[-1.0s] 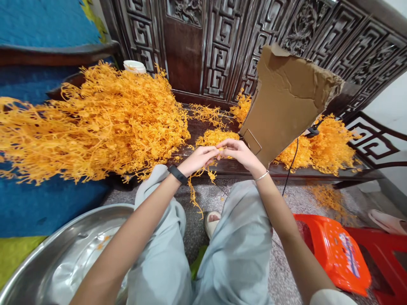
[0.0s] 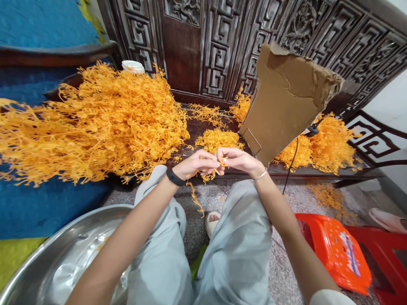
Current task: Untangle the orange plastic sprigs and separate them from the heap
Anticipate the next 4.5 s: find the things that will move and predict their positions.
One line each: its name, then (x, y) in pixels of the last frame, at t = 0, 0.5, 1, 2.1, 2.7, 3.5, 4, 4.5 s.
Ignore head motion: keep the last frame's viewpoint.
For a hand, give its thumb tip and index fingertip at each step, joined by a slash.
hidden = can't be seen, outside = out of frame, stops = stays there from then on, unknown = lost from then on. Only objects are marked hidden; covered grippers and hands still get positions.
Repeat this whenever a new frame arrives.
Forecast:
thin orange plastic stem: (202, 176) (199, 182) (198, 181) (193, 173) (194, 167) (196, 170) (197, 171) (190, 179)
left hand: (220, 165)/(218, 173) (216, 180)/(205, 184) (212, 167)/(202, 178) (203, 140)/(207, 150) (201, 141)/(204, 150) (202, 137)/(197, 154) (195, 135)/(185, 160) (172, 127)/(171, 159)
right hand: (223, 163)/(224, 164) (220, 172)/(222, 171) (227, 144)/(229, 145) (236, 140)/(235, 138) (208, 151)/(209, 151) (211, 151)/(213, 157) (211, 157)/(212, 161) (217, 147)/(220, 148)

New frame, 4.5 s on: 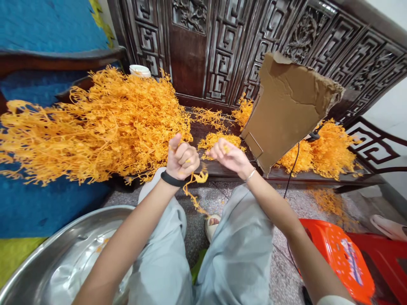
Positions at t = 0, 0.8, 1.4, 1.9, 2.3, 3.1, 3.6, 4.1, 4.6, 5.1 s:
thin orange plastic stem: (193, 181) (195, 182) (196, 180) (196, 174) (213, 166) (202, 177) (202, 181) (200, 187) (201, 180) (208, 172)
left hand: (178, 130)/(176, 161) (195, 133)/(200, 151) (188, 133)/(196, 149) (199, 139)/(203, 143) (216, 160)/(215, 155) (207, 151)/(199, 161) (209, 164)/(197, 170) (201, 167)/(186, 174) (206, 152)/(202, 161) (203, 145)/(206, 152)
right hand: (222, 151)/(224, 152) (236, 142)/(239, 143) (218, 143)/(218, 155) (208, 161)/(209, 159) (214, 152)/(215, 151) (214, 152)/(218, 155) (217, 162)/(220, 162) (227, 169)/(223, 166) (226, 134)/(228, 135) (238, 143)/(237, 139)

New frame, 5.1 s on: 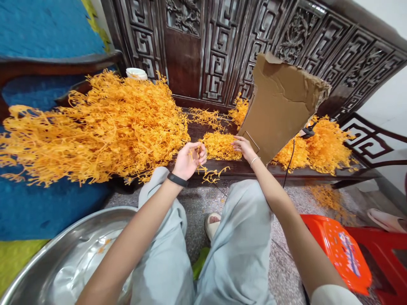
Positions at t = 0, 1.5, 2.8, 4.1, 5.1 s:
thin orange plastic stem: (205, 169) (242, 134) hidden hidden hidden
left hand: (199, 143)/(202, 150) (210, 146)/(214, 147) (221, 188)/(216, 182) (177, 137)/(172, 116) (155, 140)/(143, 127)
right hand: (235, 142)/(233, 138) (236, 132)/(236, 130) (213, 108)/(212, 107) unknown

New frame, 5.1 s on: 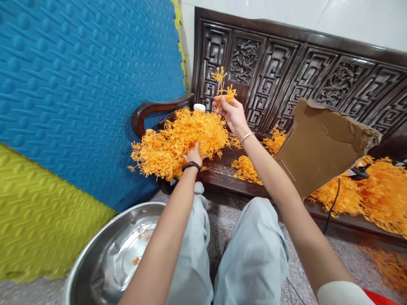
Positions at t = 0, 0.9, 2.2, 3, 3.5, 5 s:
long orange plastic flower sprig: (222, 95) (218, 91) (225, 63) (226, 54) (226, 64) (213, 45)
left hand: (206, 155)/(199, 144) (214, 139)/(210, 127) (224, 145)/(223, 133) (227, 138)/(223, 115) (212, 147)/(216, 133) (199, 108)/(188, 97)
right hand: (221, 93)/(214, 97) (215, 91)/(210, 95) (227, 48)/(219, 59) (225, 34)/(221, 37) (237, 38)/(235, 38) (218, 2)/(214, 9)

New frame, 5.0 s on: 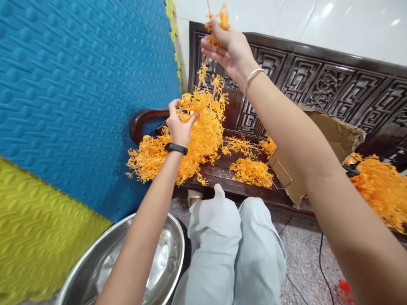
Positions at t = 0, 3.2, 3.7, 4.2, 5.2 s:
long orange plastic flower sprig: (209, 55) (274, 81) (268, 199) (248, 226) (317, 189)
branching orange plastic sprig: hidden (229, 173) (218, 214) (209, 228) (251, 189)
left hand: (197, 113)/(185, 103) (241, 167)/(227, 154) (214, 203)/(202, 200) (204, 174)/(197, 185) (216, 191)/(221, 157)
right hand: (212, 19)/(208, 25) (302, 23)/(327, 40) (290, 162)/(292, 170) (299, 251)/(261, 199) (382, 130)/(332, 151)

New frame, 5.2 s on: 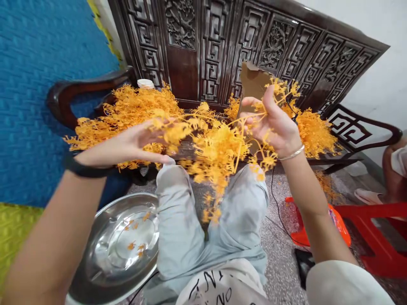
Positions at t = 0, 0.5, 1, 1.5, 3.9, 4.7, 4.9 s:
long orange plastic flower sprig: (238, 136) (235, 141) (222, 172) (221, 159) outside (187, 43) (179, 40)
branching orange plastic sprig: (200, 148) (203, 195) (175, 185) (161, 195) (114, 67) (132, 76) (127, 73)
left hand: (167, 155)/(166, 125) (220, 170)/(216, 165) (202, 179)/(185, 176) (189, 181)/(190, 172) (128, 78)/(121, 74) (140, 90)/(135, 85) (160, 110)/(165, 108)
right hand: (264, 82)/(243, 105) (231, 108)/(241, 126) (221, 173)/(217, 168) (215, 145)/(227, 151) outside (186, 29)/(189, 40) (186, 48)/(187, 56)

